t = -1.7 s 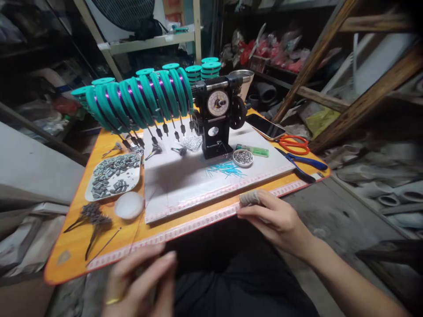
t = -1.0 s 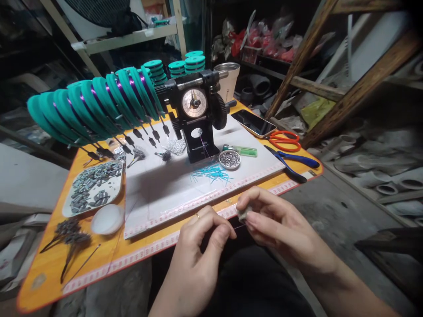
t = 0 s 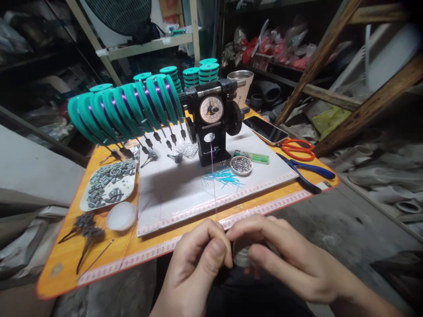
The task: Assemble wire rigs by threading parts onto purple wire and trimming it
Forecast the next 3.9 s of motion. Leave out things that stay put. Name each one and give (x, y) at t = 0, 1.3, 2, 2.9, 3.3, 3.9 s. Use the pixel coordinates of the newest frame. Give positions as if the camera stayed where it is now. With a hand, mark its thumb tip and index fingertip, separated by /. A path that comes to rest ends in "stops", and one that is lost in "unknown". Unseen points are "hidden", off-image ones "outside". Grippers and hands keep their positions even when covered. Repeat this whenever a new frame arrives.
thin purple wire: (217, 214) (215, 180) (198, 180) (211, 179) (209, 179) (214, 183)
left hand: (219, 236)/(226, 268) (210, 211)/(220, 197) (191, 200)/(190, 197) (233, 209)/(227, 224) (196, 190)/(196, 230) (202, 193)/(206, 224)
right hand: (248, 252)/(228, 240) (279, 215)/(259, 193) (219, 209)/(201, 187) (243, 175)/(238, 178) (232, 171)/(225, 171) (240, 171)/(234, 169)

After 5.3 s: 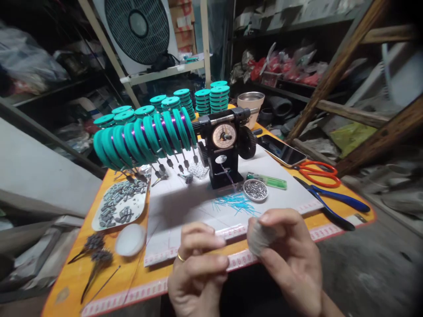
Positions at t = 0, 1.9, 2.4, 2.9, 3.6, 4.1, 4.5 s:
orange-handled scissors: (315, 172) (315, 172) (315, 172) (315, 179) outside outside outside
thin purple wire: (231, 211) hidden hidden hidden (229, 300) (224, 294) (228, 291)
right hand: (258, 247)/(258, 228) (124, 123)/(150, 126) (297, 137)/(285, 134) (325, 174)/(314, 162) outside/(239, 296) outside/(239, 296) (238, 305)/(246, 280)

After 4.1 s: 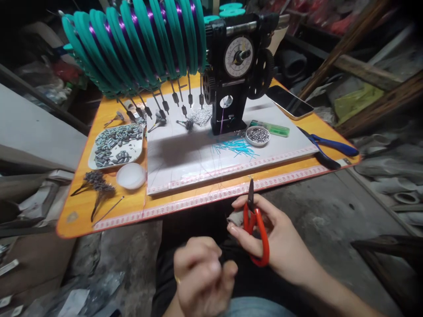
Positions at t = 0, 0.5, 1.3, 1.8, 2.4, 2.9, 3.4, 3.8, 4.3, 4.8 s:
orange-handled scissors: (254, 225) (261, 217) (283, 229) (264, 242) (235, 229) (231, 225) (224, 232) (229, 227) (237, 254) (233, 250)
thin purple wire: (223, 207) (226, 205) (219, 187) (221, 191) (210, 191) (211, 191) (211, 193) (211, 192) (211, 196) (214, 210)
left hand: (222, 250)/(219, 252) (224, 221)/(232, 215) (201, 198)/(205, 199) (210, 195)/(213, 196) (200, 198)/(203, 196) (198, 198)/(204, 197) (199, 197)/(204, 197) (199, 195)/(204, 197) (200, 201)/(206, 202) (202, 212)/(207, 213)
right hand: (227, 231)/(234, 210) (234, 214)/(243, 195) (257, 206)/(253, 184) (242, 222)/(234, 208) (235, 219)/(220, 207) (226, 232)/(212, 219) (219, 238)/(205, 224) (229, 232)/(212, 220) (223, 259)/(220, 237) (208, 252)/(213, 240)

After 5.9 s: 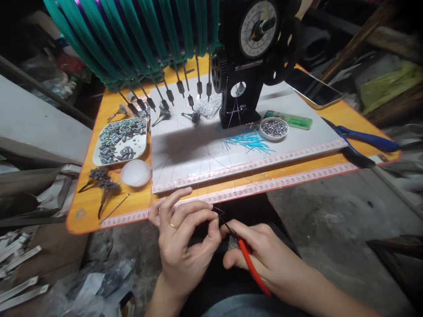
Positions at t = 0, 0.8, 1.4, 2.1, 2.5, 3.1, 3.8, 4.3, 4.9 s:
orange-handled scissors: (245, 254) (252, 255) (263, 259) (261, 243) (258, 231) (247, 231) (243, 236) (250, 238) (246, 262)
thin purple wire: (220, 210) (205, 196) (221, 205) (228, 211) (225, 201) (223, 191) (219, 194) (218, 200) (223, 220)
left hand: (208, 217)/(215, 219) (190, 215)/(199, 202) (209, 216)/(218, 217) (212, 229)/(226, 218) (216, 211)/(222, 208) (217, 198)/(220, 198) (205, 203)/(211, 203) (207, 202)/(212, 204) (211, 222)/(216, 226)
right hand: (216, 260)/(225, 250) (224, 253)/(225, 243) (227, 240)/(227, 218) (234, 224)/(234, 228) (233, 215)/(227, 207) (237, 220)/(225, 196) (244, 222)/(226, 198) (225, 241)/(223, 206) (214, 273)/(224, 250)

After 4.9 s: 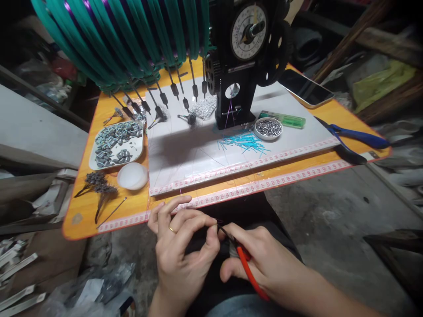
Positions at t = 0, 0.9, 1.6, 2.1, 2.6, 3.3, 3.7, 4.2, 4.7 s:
orange-handled scissors: (244, 262) (280, 250) (246, 231) (239, 230) (257, 217) (246, 226) (246, 227) (245, 252) (247, 259)
thin purple wire: (220, 221) (234, 160) (210, 211) (216, 212) (224, 192) (217, 191) (215, 192) (219, 208) (223, 223)
left hand: (208, 223)/(213, 227) (232, 176)/(238, 167) (196, 215)/(204, 215) (204, 224)/(214, 211) (210, 203)/(215, 202) (207, 202)/(214, 196) (203, 203)/(209, 200) (206, 211)/(214, 210) (208, 222)/(218, 225)
right hand: (212, 274)/(222, 251) (249, 240)/(245, 231) (234, 221)/(215, 206) (233, 220)/(213, 213) (244, 205)/(231, 193) (244, 217)/(223, 194) (244, 220)/(223, 195) (215, 267)/(222, 237) (214, 269)/(221, 250)

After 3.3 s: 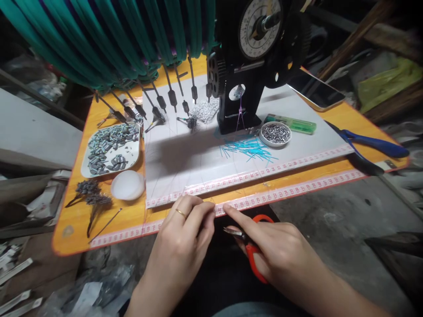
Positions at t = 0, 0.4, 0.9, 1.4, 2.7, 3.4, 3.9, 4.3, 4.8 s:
orange-handled scissors: (252, 245) (252, 245) (253, 278) (254, 285) (260, 291) (268, 247) (266, 249) (258, 250) (250, 249)
thin purple wire: (220, 203) (218, 205) (223, 227) (228, 246) (219, 253) (231, 214) (228, 211) (224, 206) (219, 207)
left hand: (209, 217)/(217, 211) (204, 217)/(211, 215) (209, 228)/(218, 230) (211, 243)/(223, 250) (202, 258)/(218, 257) (218, 220)/(226, 217) (218, 214)/(224, 212) (217, 214)/(223, 214) (205, 217)/(213, 213)
right hand: (250, 233)/(227, 207) (249, 235)/(227, 208) (219, 299)/(225, 257) (217, 297)/(225, 271) (232, 268)/(222, 263) (249, 231)/(237, 220) (250, 234)/(237, 219) (245, 234)/(229, 211) (256, 234)/(228, 209)

